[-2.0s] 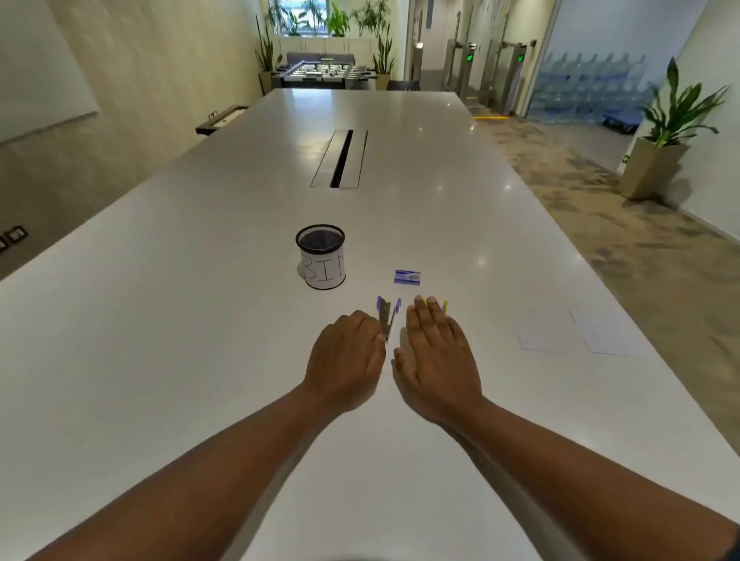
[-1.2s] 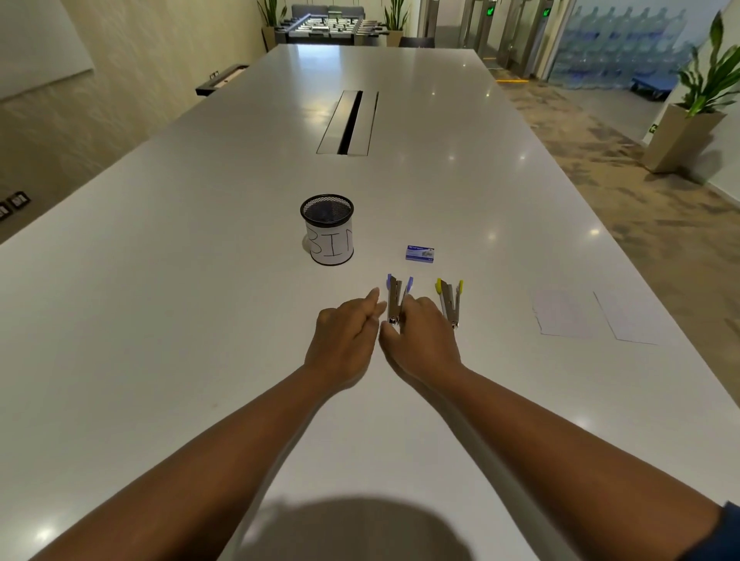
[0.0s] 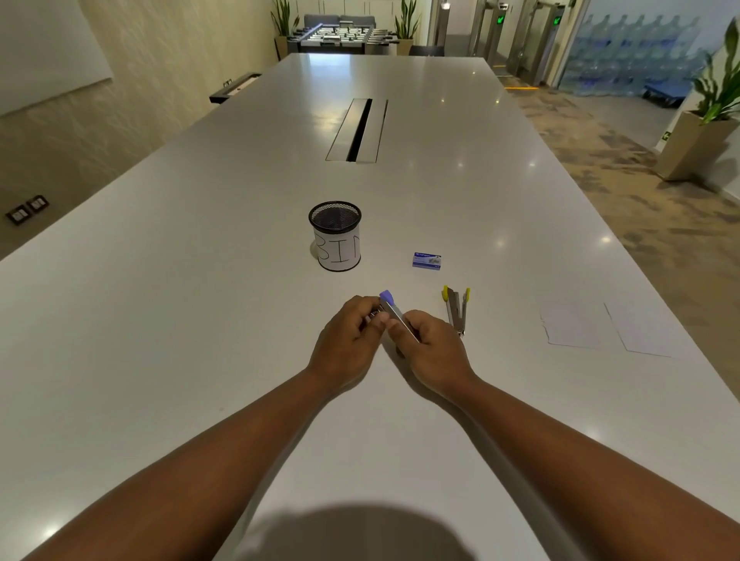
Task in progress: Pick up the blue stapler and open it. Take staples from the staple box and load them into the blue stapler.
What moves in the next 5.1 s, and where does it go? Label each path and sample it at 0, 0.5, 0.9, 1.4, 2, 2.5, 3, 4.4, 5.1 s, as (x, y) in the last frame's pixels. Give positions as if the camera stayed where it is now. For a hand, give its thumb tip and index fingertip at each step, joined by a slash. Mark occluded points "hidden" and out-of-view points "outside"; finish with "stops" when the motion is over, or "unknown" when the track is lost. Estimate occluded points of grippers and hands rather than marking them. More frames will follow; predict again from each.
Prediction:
blue stapler: (399, 316) (398, 333) (411, 340) (398, 342) (405, 352) (403, 359) stops
left hand: (383, 313)/(387, 314) (383, 310)/(376, 339) (376, 306)/(376, 328) (357, 301)/(368, 298) (371, 305)/(380, 320) (384, 323)/(394, 290) (388, 324)/(393, 293) (393, 319)/(404, 301) (384, 288)/(397, 276)
right hand: (392, 314)/(403, 343) (400, 313)/(406, 344) (415, 305)/(416, 328) (410, 338)/(426, 335) (414, 365)/(423, 377) (410, 352)/(407, 329) (398, 359)/(394, 304) (400, 355)/(399, 333) (459, 268)/(457, 263)

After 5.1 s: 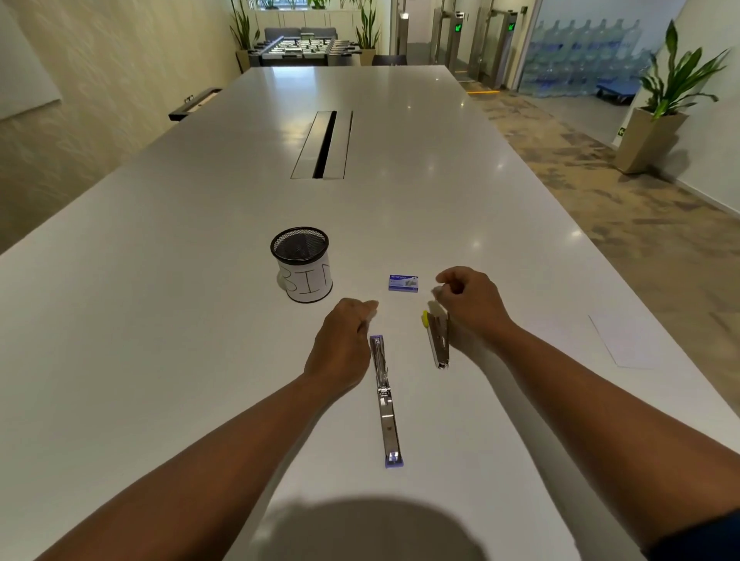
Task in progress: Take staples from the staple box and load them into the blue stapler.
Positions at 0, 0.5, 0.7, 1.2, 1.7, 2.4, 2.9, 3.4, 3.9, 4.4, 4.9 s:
left hand: (360, 318)/(373, 303) (401, 289)/(396, 262) (399, 287)/(400, 268) (391, 287)/(396, 276) (389, 287)/(394, 275) (390, 285)/(395, 274) stops
right hand: (437, 290)/(436, 285) (417, 283)/(412, 274) (408, 290)/(407, 273) (411, 292)/(408, 283) (424, 278)/(415, 279) (414, 282)/(415, 284) (417, 283)/(414, 282) (416, 285)/(416, 284) (410, 286)/(415, 281) (425, 278)/(419, 269) (419, 281)/(419, 268)

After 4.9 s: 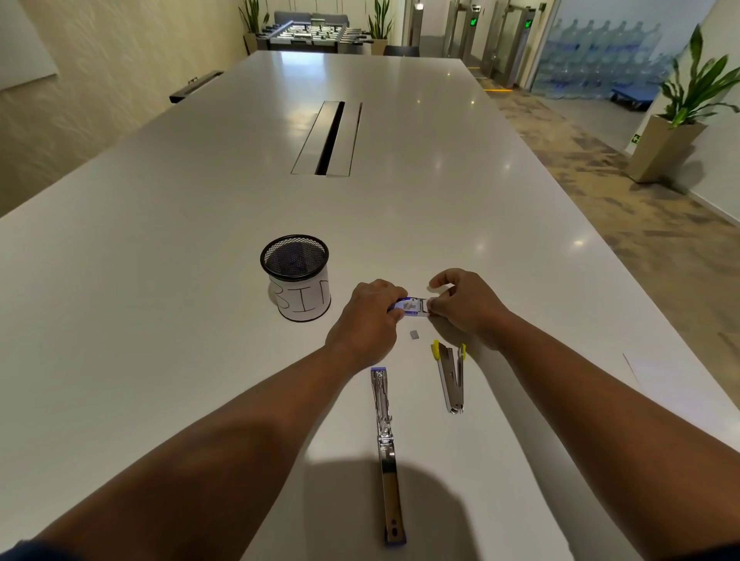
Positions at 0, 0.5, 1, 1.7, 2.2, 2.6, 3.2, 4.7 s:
small strip of staples: (414, 334) (414, 334) (414, 334) (401, 326) hidden hidden hidden hidden
left hand: (400, 303)/(403, 290) (402, 304)/(405, 292) (399, 306)/(404, 291) (401, 331)/(399, 324) (381, 381)/(388, 377) (374, 393)/(383, 397) (380, 391)/(390, 393) (371, 391)/(379, 380)
right hand: (429, 302)/(430, 287) (421, 301)/(424, 289) (423, 343)/(420, 329) (411, 339)/(406, 329) (396, 424)/(397, 437) (379, 443)/(390, 445) (383, 439)/(392, 439) (381, 437)/(387, 435)

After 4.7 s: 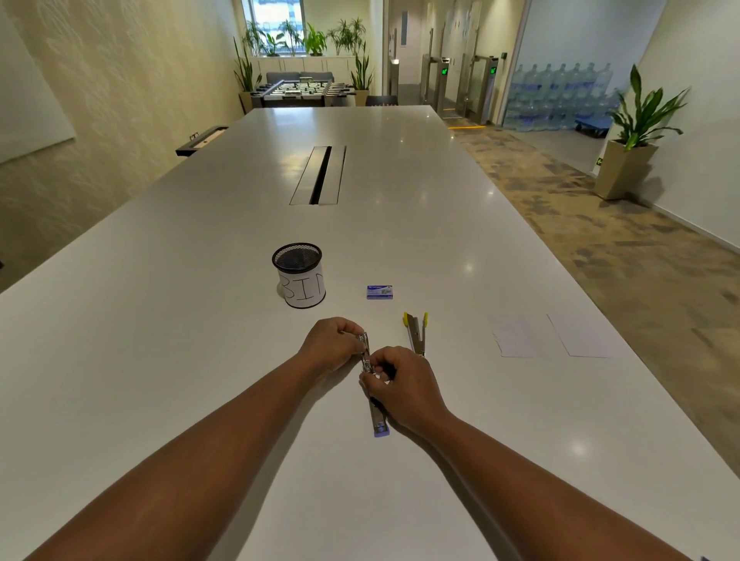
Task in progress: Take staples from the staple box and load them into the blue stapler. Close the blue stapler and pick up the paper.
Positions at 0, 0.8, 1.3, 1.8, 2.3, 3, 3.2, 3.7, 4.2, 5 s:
blue stapler: (372, 387) (372, 387) (374, 380) (368, 378) (360, 356) (361, 344) (364, 346) (374, 359) (374, 357) (368, 371)
left hand: (357, 348)/(363, 340) (355, 343)/(362, 343) (349, 344)/(355, 340) (363, 343)/(359, 349) (353, 327)/(356, 328) (358, 329)/(364, 333) (360, 330)/(368, 340) (363, 338)/(382, 350) (343, 317)/(380, 332) (351, 328)/(359, 356)
right hand: (364, 372)/(368, 372) (360, 371)/(361, 365) (364, 381)/(365, 340) (361, 376)/(368, 346) (388, 358)/(379, 348) (359, 368)/(364, 352) (362, 365)/(361, 352) (364, 362)/(371, 324) (355, 363)/(365, 329) (355, 374)/(372, 386)

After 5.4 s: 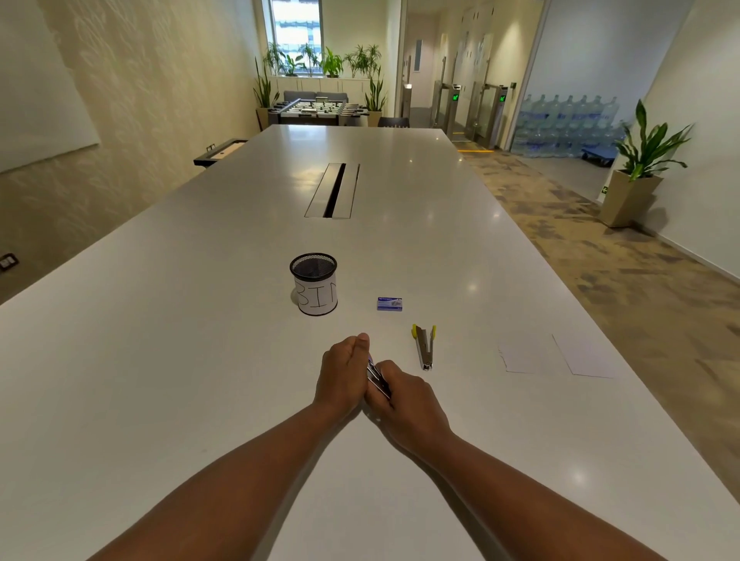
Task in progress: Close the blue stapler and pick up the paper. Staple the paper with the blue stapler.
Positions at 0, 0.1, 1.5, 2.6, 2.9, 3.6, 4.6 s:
blue stapler: (377, 378) (378, 379) (584, 362) (434, 299) (416, 297) (428, 302) (429, 303)
small white paper: (525, 353) (525, 353) (525, 353) (393, 311) (379, 324) (384, 330) (387, 331)
left hand: (360, 334)/(367, 363) (361, 334)/(367, 363) (531, 366)/(512, 321) (405, 303)/(398, 281) (380, 303)/(379, 297) (386, 305)/(383, 302) (388, 303)/(383, 292)
right hand: (366, 380)/(381, 392) (367, 379)/(381, 391) (562, 369)/(569, 377) (405, 300)/(410, 299) (389, 307)/(395, 296) (399, 303)/(395, 311) (402, 305)/(408, 316)

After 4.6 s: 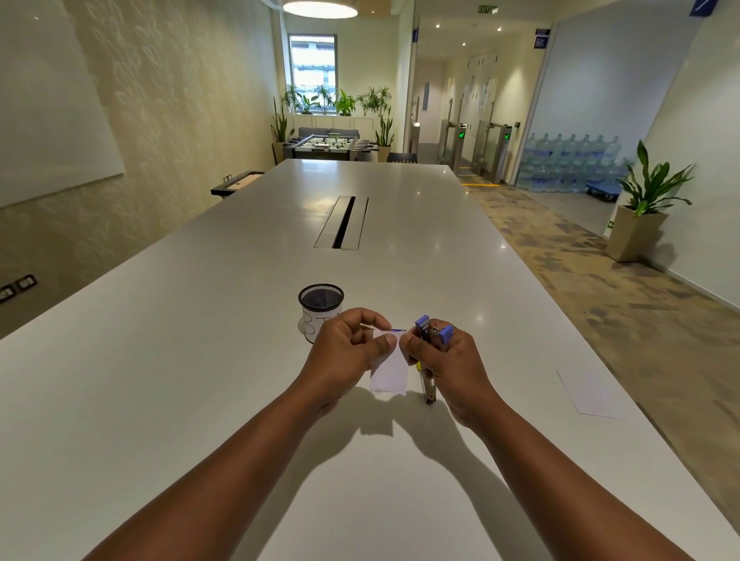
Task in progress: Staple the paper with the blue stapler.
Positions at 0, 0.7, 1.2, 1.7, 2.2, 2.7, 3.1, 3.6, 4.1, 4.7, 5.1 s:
blue stapler: (431, 337) (435, 339) (436, 339) (446, 334) (447, 337) (438, 346) (405, 377) (405, 375) (402, 375) (407, 378) (417, 373)
small white paper: (390, 363) (393, 362) (394, 362) (399, 349) (396, 340) (383, 331) (391, 330) (396, 334) (398, 337) (402, 341) (393, 334)
left hand: (391, 335)/(387, 325) (386, 332)/(390, 332) (388, 328)/(376, 360) (382, 340)/(368, 369) (373, 326)/(371, 347) (368, 331)/(364, 324) (376, 330)/(375, 329) (377, 336)/(376, 330) (377, 341)/(375, 333) (383, 345)/(381, 338) (375, 335)/(372, 329)
right hand: (406, 338)/(411, 349) (410, 340)/(417, 354) (410, 338)/(415, 351) (419, 331)/(421, 342) (418, 341)/(421, 349) (415, 340)/(415, 344) (395, 351)/(387, 354) (391, 349)/(389, 343) (393, 346)/(385, 340) (395, 345)/(390, 343) (402, 352)/(402, 347)

